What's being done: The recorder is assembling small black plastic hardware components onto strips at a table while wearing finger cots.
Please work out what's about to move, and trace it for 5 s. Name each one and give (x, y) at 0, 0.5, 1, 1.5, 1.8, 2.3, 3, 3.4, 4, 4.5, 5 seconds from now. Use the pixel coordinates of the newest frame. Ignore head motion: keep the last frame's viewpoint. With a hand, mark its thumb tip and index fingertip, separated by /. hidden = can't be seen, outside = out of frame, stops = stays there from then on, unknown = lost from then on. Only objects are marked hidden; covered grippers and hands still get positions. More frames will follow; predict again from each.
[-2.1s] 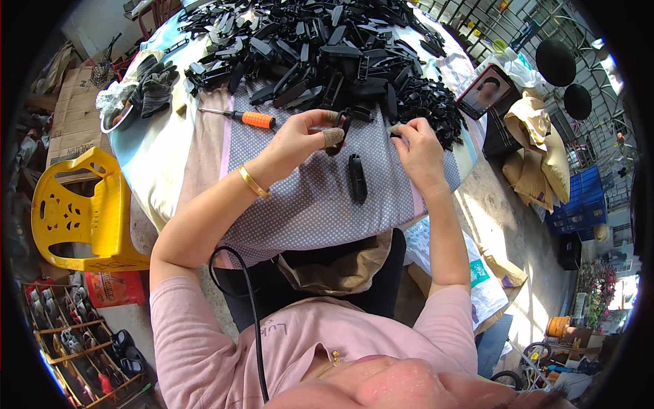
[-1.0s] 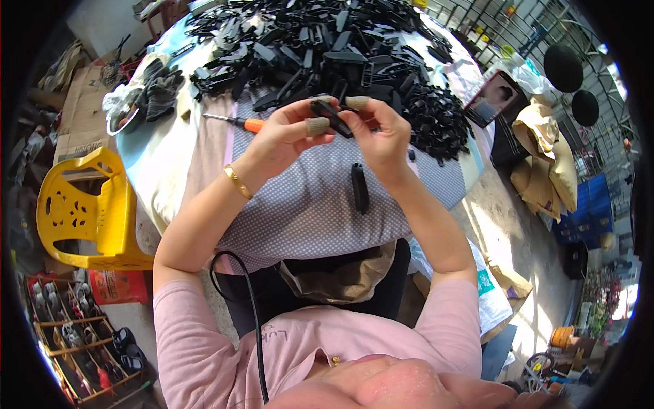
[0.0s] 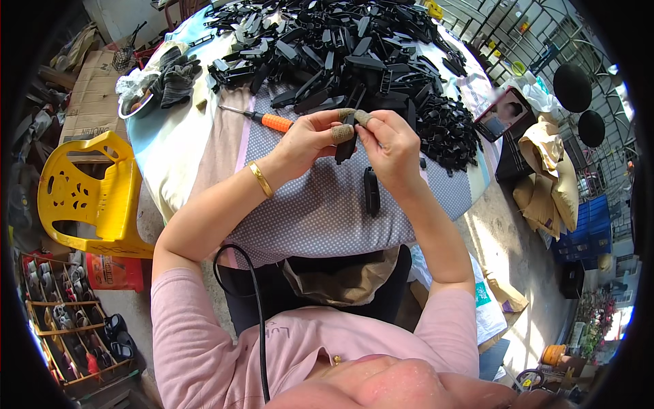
black plastic strip: (346, 140) (356, 125) (382, 189) (383, 194) (383, 194) (383, 194) (383, 194) (383, 194) (382, 193) stops
black plastic strip: hidden hidden hidden (338, 119) (345, 107) (350, 121) (348, 138) (348, 133) (394, 183) (391, 195) (390, 196)
small black plastic clip: (422, 163) (422, 163) (422, 163) (424, 161) (402, 130) (363, 112) hidden hidden hidden hidden hidden
left hand: (346, 127)/(355, 116) (346, 115)/(355, 111) (330, 125)/(328, 101) (327, 129)/(326, 113) (332, 117)/(335, 104) (343, 124)/(350, 107) (341, 120)/(352, 113) (341, 118)/(351, 112) (352, 188)/(366, 169) (368, 184)/(372, 163) (365, 154)/(367, 147)
right hand: (360, 127)/(365, 119) (357, 137)/(362, 115) (382, 203)/(386, 171) (422, 164)/(422, 154) (407, 137)/(401, 125) (363, 113)/(362, 104) (357, 128)/(363, 119) (349, 140)/(354, 121) (386, 190)/(397, 172) (378, 206)/(394, 189) (412, 143)/(415, 139)

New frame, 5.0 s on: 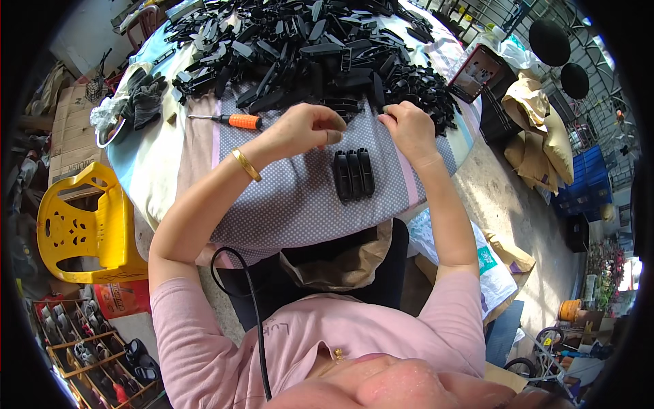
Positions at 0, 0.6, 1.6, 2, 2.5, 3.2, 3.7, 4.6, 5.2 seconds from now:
black plastic strip: (324, 111) (319, 105) (322, 117) (320, 115) (393, 137) (375, 174) stops
black plastic strip: (343, 105) hidden hidden hidden (346, 107) (330, 113) (332, 118) (328, 121) (327, 119)
left hand: (336, 135)/(338, 128) (316, 116)/(314, 95) (321, 103)/(330, 91) (315, 101)/(324, 90) (340, 121)/(344, 99) (328, 111)/(332, 101) (327, 116)/(337, 105) (318, 100)/(331, 90) (314, 101)/(327, 89)
right hand: (385, 116)/(388, 112) (340, 96)/(338, 89) (338, 105)/(337, 94) (327, 122)/(328, 106) (393, 147)/(396, 121) (392, 149)/(392, 141) (391, 104)/(391, 97) (339, 105)/(342, 99) (328, 124)/(331, 104)

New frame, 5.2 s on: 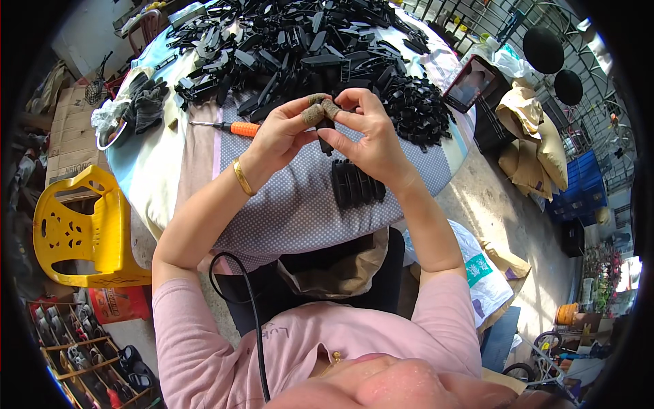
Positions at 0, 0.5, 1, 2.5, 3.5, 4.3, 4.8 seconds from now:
black plastic strip: (325, 129) (390, 164) (384, 178) stops
black plastic strip: hidden hidden (277, 104) (308, 120) (337, 138) (405, 145) (395, 180)
left hand: (313, 111)/(326, 99) (287, 105)/(280, 88) (279, 109)/(276, 96) (319, 129)/(326, 116) (334, 128)/(344, 117) (307, 107)/(296, 86) (267, 96)/(261, 84)
right hand: (327, 133)/(330, 114) (394, 168)/(396, 150) (390, 172)/(390, 162) (388, 138)/(388, 129) (345, 131)/(351, 121) (404, 155)/(407, 136) (398, 173)/(399, 164)

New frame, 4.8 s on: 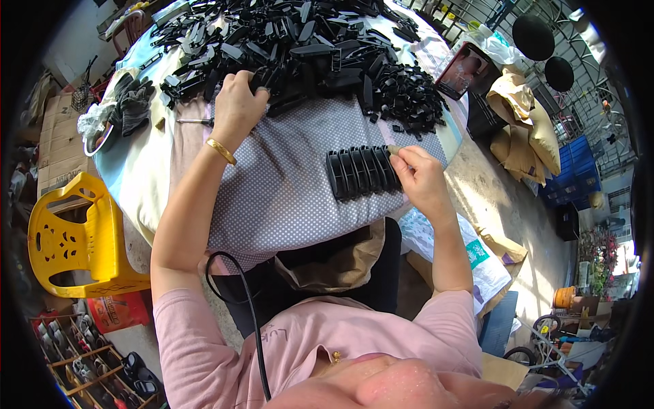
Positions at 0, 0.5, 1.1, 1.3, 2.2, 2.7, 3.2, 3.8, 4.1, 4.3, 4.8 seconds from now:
black plastic strip: (257, 82) (313, 103) (335, 126) (331, 123) (401, 162) stops
black plastic strip: hidden hidden hidden hidden (273, 75) (292, 93) (316, 104) (333, 124) (336, 127) (334, 125) (330, 126)
small black plastic clip: hidden hidden hidden hidden hidden (407, 127) (365, 112) (346, 102) hidden hidden hidden
left hand: (257, 88)/(249, 76) (300, 98)/(319, 95) (331, 126)/(340, 106) (330, 128)/(339, 105) (280, 82)/(266, 73) (296, 100)/(289, 70) (318, 112)/(318, 90) (326, 121)/(343, 105) (332, 124)/(343, 105) stops
right hand: (394, 162)/(395, 153) (398, 128)/(393, 118) (349, 112)/(355, 107) (343, 121)/(348, 112) (403, 163)/(406, 148) (408, 129)/(409, 123) (373, 114)/(363, 99) (351, 107)/(351, 97) (352, 110)/(356, 104) (347, 116)/(352, 110) (339, 130)/(344, 119)

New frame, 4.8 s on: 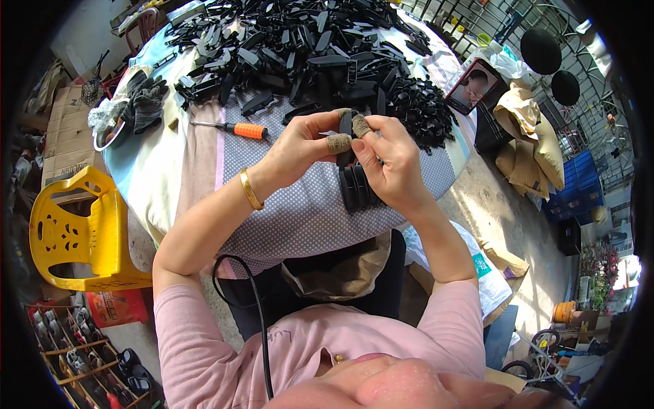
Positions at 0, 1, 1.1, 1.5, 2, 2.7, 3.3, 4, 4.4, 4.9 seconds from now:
black plastic strip: (345, 138) (420, 176) stops
black plastic strip: hidden (325, 118) (338, 125) (342, 129) (331, 126) (340, 138) (342, 129) (426, 174) stops
black plastic strip: hidden hidden hidden (259, 103) (259, 103) (259, 103) (259, 103) (266, 100) (324, 124) (294, 110)
left hand: (347, 138)/(354, 116) (324, 121)/(323, 107) (335, 124)/(338, 112) (337, 126)/(347, 119) (343, 143)/(342, 117) (340, 127)/(349, 113) (340, 125)/(348, 115) (267, 108)/(258, 94) (326, 119)/(329, 109) (305, 122)/(301, 105)
right hand: (354, 142)/(360, 132) (427, 162)/(428, 157) (430, 151)/(432, 146) (423, 142)/(429, 134) (359, 124)/(362, 117) (359, 127)/(364, 122) (347, 147)/(351, 126) (431, 171)/(430, 159) (421, 144)/(429, 138) (437, 133)/(432, 125)

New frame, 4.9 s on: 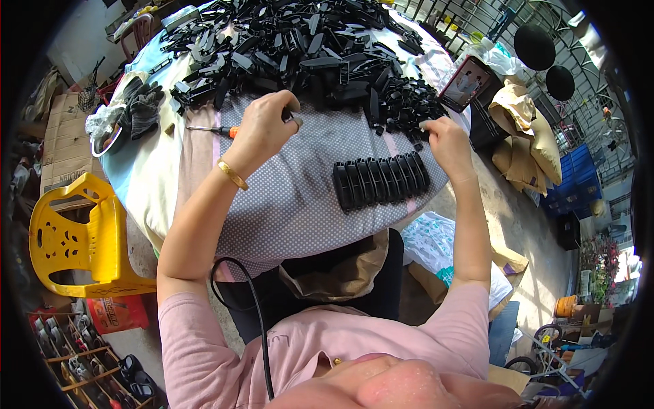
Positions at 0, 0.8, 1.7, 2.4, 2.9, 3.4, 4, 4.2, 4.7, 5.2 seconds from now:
black plastic strip: (287, 112) (326, 125) (334, 133) (333, 134) (438, 155) (431, 169) stops
black plastic strip: hidden hidden hidden hidden (292, 85) (295, 96) (325, 123) (331, 112) (340, 136) (331, 135)
small black plastic clip: hidden hidden hidden hidden hidden (418, 142) (413, 123) (377, 123) hidden hidden
left hand: (298, 124)/(293, 107) (323, 118)/(332, 108) (333, 127)/(341, 113) (333, 130)/(338, 114) (304, 95)/(286, 81) (297, 103)/(291, 86) (311, 113)/(329, 104) (317, 111)/(334, 102) (334, 132)/(345, 115) (330, 127)/(340, 115)
right hand: (430, 131)/(425, 123) (353, 113)/(355, 106) (358, 120)/(360, 114) (344, 142)/(345, 129) (437, 161)/(440, 145) (424, 146)/(422, 139) (412, 129)/(407, 116) (378, 126)/(377, 110) (354, 125)/(358, 116) (338, 146)/(340, 128)

